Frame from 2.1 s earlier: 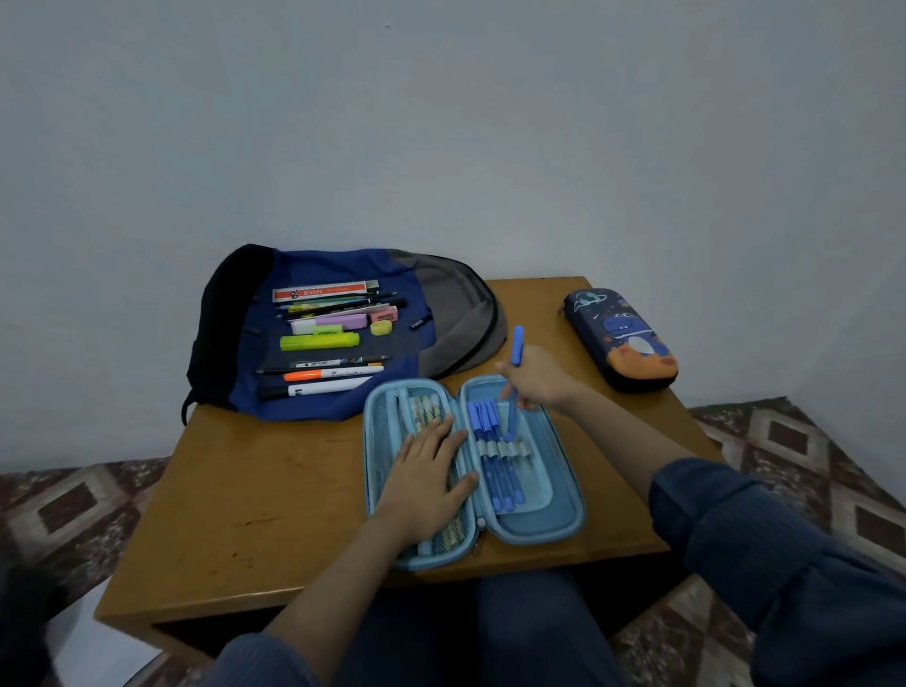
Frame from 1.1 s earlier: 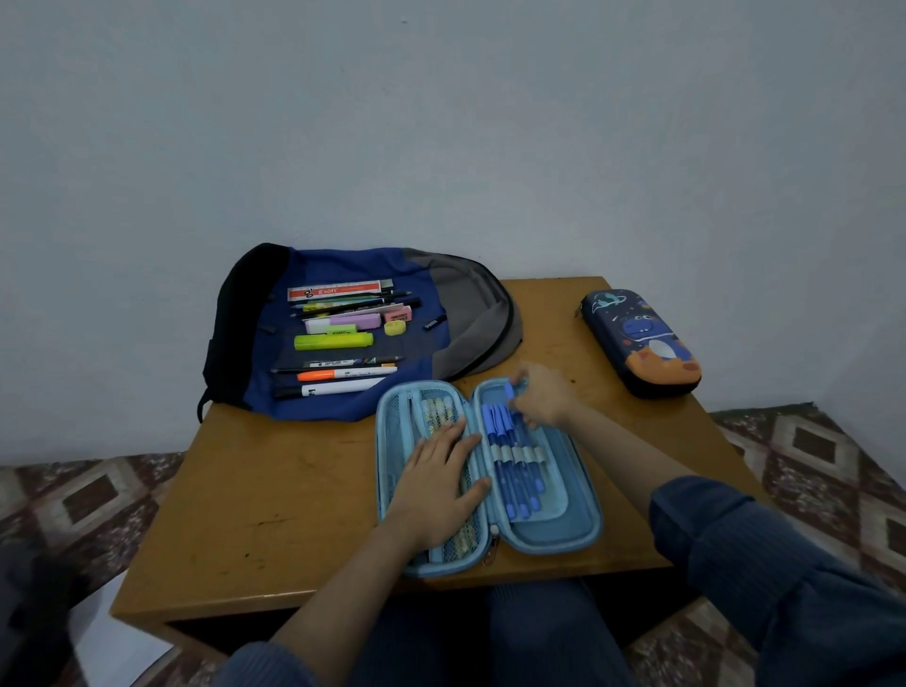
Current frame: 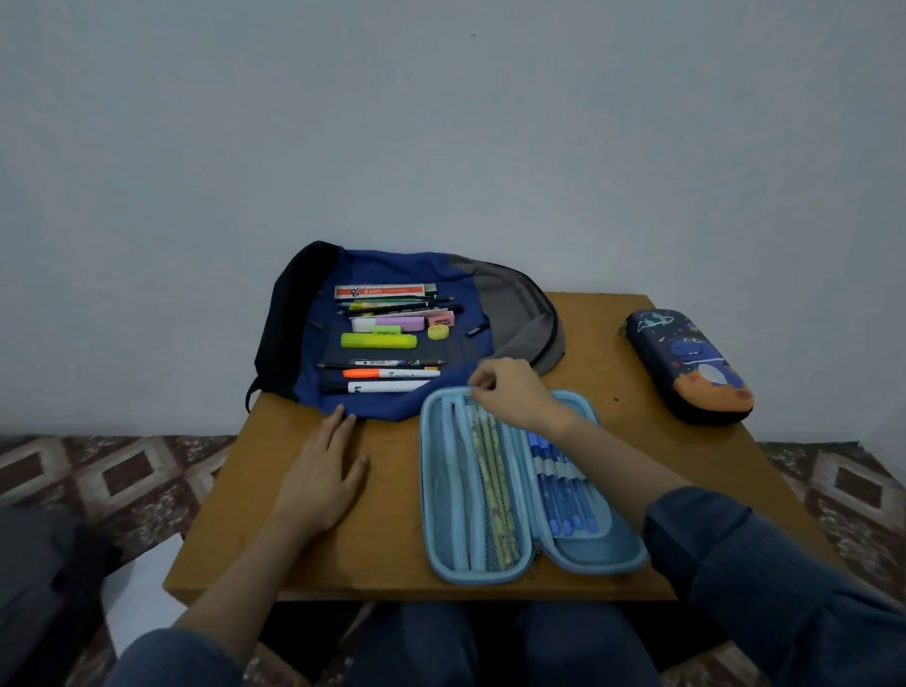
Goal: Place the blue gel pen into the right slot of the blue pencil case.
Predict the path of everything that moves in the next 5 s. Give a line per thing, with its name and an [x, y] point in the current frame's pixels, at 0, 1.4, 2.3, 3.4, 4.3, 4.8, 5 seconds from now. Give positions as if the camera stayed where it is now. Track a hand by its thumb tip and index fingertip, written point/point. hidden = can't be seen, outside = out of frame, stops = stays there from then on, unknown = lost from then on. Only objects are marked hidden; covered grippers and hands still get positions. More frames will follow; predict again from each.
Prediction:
black and white gel pen: [394, 363] [378, 339] [536, 384] [589, 404] [594, 435] [600, 450] [604, 471]
left hand: [368, 448]/[350, 409] [365, 442]/[349, 405] [481, 447]/[483, 397] [536, 496]/[527, 439] [540, 489]/[527, 438] [532, 485]/[525, 439] [532, 485]/[526, 438]
right hand: [471, 386]/[471, 385] [404, 345]/[402, 344] [531, 345]/[529, 325] [567, 368]/[572, 337] [564, 408]/[561, 388] [566, 418]/[566, 397] [571, 430]/[569, 408]

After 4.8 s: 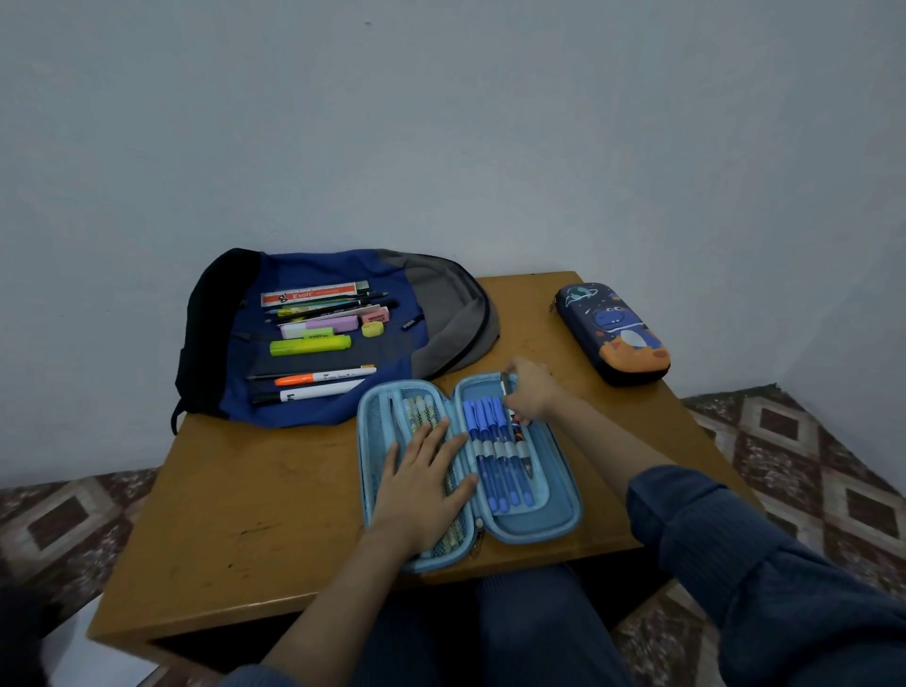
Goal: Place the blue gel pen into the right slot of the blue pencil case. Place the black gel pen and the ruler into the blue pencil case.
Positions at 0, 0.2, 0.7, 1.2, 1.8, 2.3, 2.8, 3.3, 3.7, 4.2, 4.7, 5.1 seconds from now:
black and white gel pen: [515, 424] [518, 443] [518, 455] [482, 444] stops
black pencil with orange end: [311, 371] [311, 371] [311, 371] [311, 371] [311, 371] [316, 376] [311, 365] [295, 351] [324, 384] [356, 426] [367, 432] [391, 451]
left hand: [473, 467]/[464, 423] [473, 467]/[464, 423] [474, 467]/[466, 424] [319, 421]/[313, 397] [260, 389]/[268, 381] [273, 373]/[285, 358] [272, 363]/[273, 357] [274, 329]/[268, 334] [294, 338]/[294, 345] [314, 387]/[318, 387] [328, 403]/[332, 403] [369, 410]/[366, 404]
right hand: [504, 398]/[503, 377] [509, 408]/[507, 387] [510, 417]/[503, 398] [485, 405]/[482, 383] [437, 416]/[429, 385] [435, 418]/[427, 387] [436, 415]/[426, 385] [411, 439]/[432, 451] [400, 461]/[425, 452] [437, 444]/[437, 456] [428, 442]/[434, 455] [426, 442]/[431, 454]

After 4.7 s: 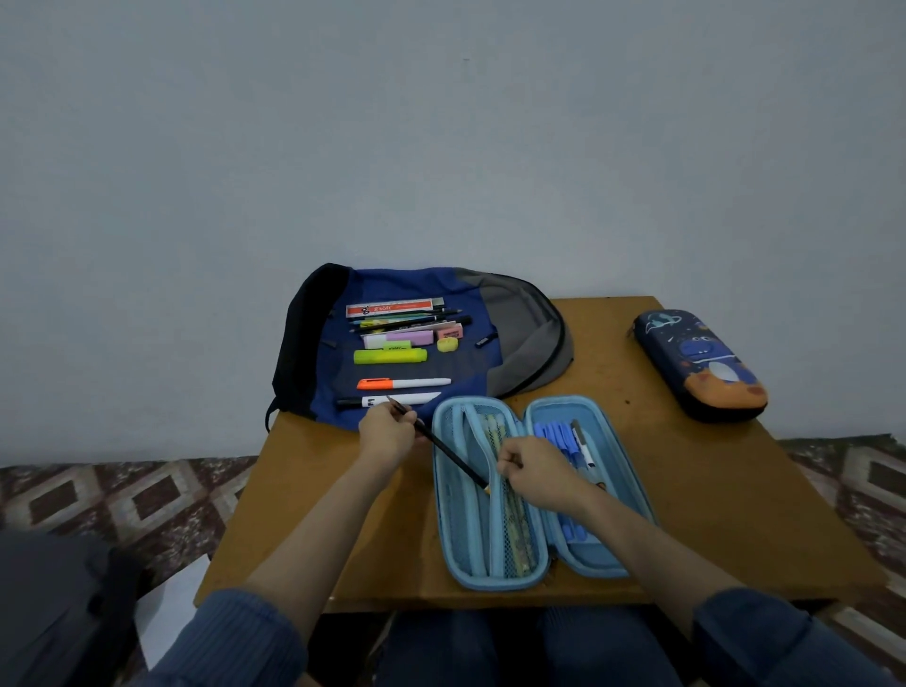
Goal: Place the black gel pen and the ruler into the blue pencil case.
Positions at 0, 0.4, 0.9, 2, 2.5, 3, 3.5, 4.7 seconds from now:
black pencil with orange end: [440, 445] [463, 464] hidden hidden hidden hidden hidden hidden
white pen with orange cap: [403, 382] [403, 382] [403, 382] [403, 382] [408, 383] [393, 358] [405, 355] [482, 493]
left hand: [407, 413]/[410, 413] [445, 423]/[442, 417] [495, 465]/[486, 480] [360, 377]/[356, 375] [377, 381]/[376, 368] [378, 347]/[373, 351] [388, 324]/[388, 342] [466, 460]/[454, 437]
right hand: [502, 460]/[508, 475] [499, 460]/[506, 473] [494, 463]/[492, 462] [509, 457]/[494, 422] [509, 462]/[494, 428] [505, 461]/[494, 428] [472, 446]/[520, 461] [501, 451]/[495, 462]

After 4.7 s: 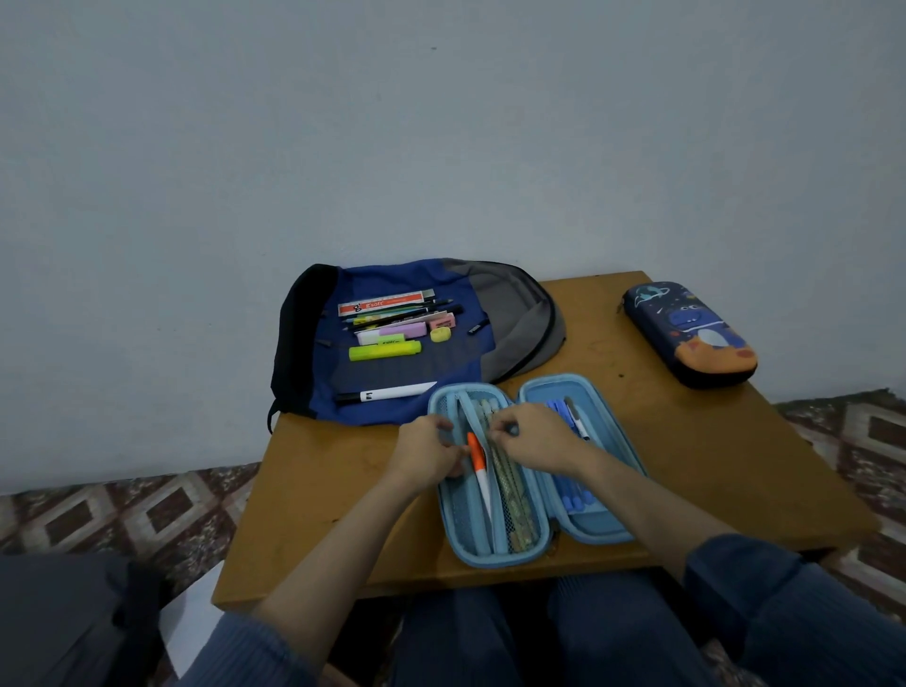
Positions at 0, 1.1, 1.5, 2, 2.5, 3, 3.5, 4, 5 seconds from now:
white pen with orange cap: [481, 475] [486, 466] [488, 463] [481, 458] [474, 454] [474, 454] [474, 454] [474, 454] hidden
red and white ruler: [382, 302] [382, 302] [382, 302] [382, 302] [382, 302] [382, 302] [420, 299] [469, 338] [493, 438]
left hand: [465, 444]/[452, 423] [486, 459]/[480, 473] [476, 467]/[474, 481] [380, 384]/[379, 381] [356, 416]/[340, 381] [355, 413]/[337, 378] [361, 421]/[365, 392] [414, 403]/[407, 375] [481, 471]/[458, 481]
right hand: [498, 433]/[493, 443] [526, 432]/[518, 400] [521, 433]/[516, 398] [512, 392]/[511, 378] [435, 335]/[436, 343] [418, 332]/[417, 303] [438, 293]/[434, 288] [485, 313]/[482, 311] [496, 400]/[496, 365]

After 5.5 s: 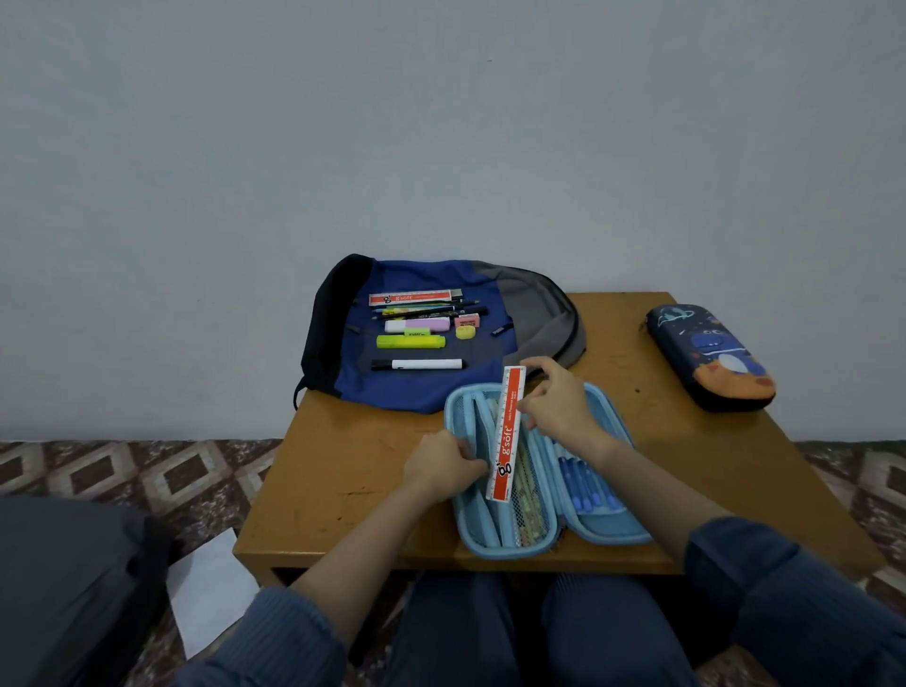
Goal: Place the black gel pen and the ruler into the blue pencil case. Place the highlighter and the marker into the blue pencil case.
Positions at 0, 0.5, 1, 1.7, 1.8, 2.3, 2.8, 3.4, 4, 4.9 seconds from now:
red and white ruler: [505, 433] [483, 460] [467, 481] [467, 472] stops
neon yellow highlighter: [411, 341] [411, 341] [411, 341] [411, 341] [411, 341] [411, 341] [411, 341] [411, 341] [401, 350] [408, 362]
left hand: [484, 459]/[473, 470] [471, 452]/[471, 463] [444, 448]/[441, 455] [459, 473]/[457, 477] [460, 473]/[457, 477] [465, 466]/[458, 472] [415, 409]/[407, 397] [402, 414]/[390, 386] stops
right hand: [518, 401]/[522, 366] [485, 433]/[493, 435] [487, 439]/[499, 440] [488, 433]/[495, 435] [487, 433]/[495, 433] [466, 437]/[492, 459] [469, 409]/[468, 418] [425, 327]/[426, 323] [400, 355]/[413, 331] [441, 346]/[436, 345]

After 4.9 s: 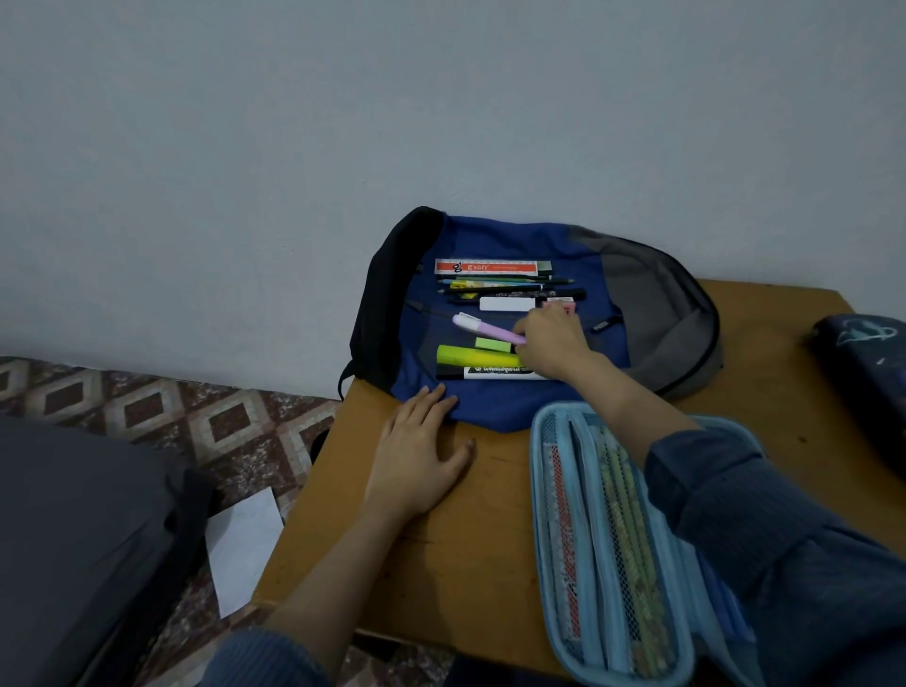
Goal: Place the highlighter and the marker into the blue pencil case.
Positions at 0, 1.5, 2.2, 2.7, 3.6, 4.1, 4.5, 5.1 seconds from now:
purple highlighter with white cap: [493, 330] [675, 489] [667, 504] [634, 497] [578, 560] [584, 556] stops
left hand: [473, 438]/[457, 389] [574, 518]/[550, 520] [599, 563]/[554, 521] [572, 531]/[568, 559] [566, 537]/[559, 563] [473, 479]/[466, 446] stops
right hand: [527, 341]/[518, 337] [657, 475]/[654, 477] [685, 485]/[673, 440] [649, 474]/[661, 442] [556, 552]/[557, 484] [571, 467]/[573, 457] [521, 383]/[519, 377] [506, 380]/[503, 362]

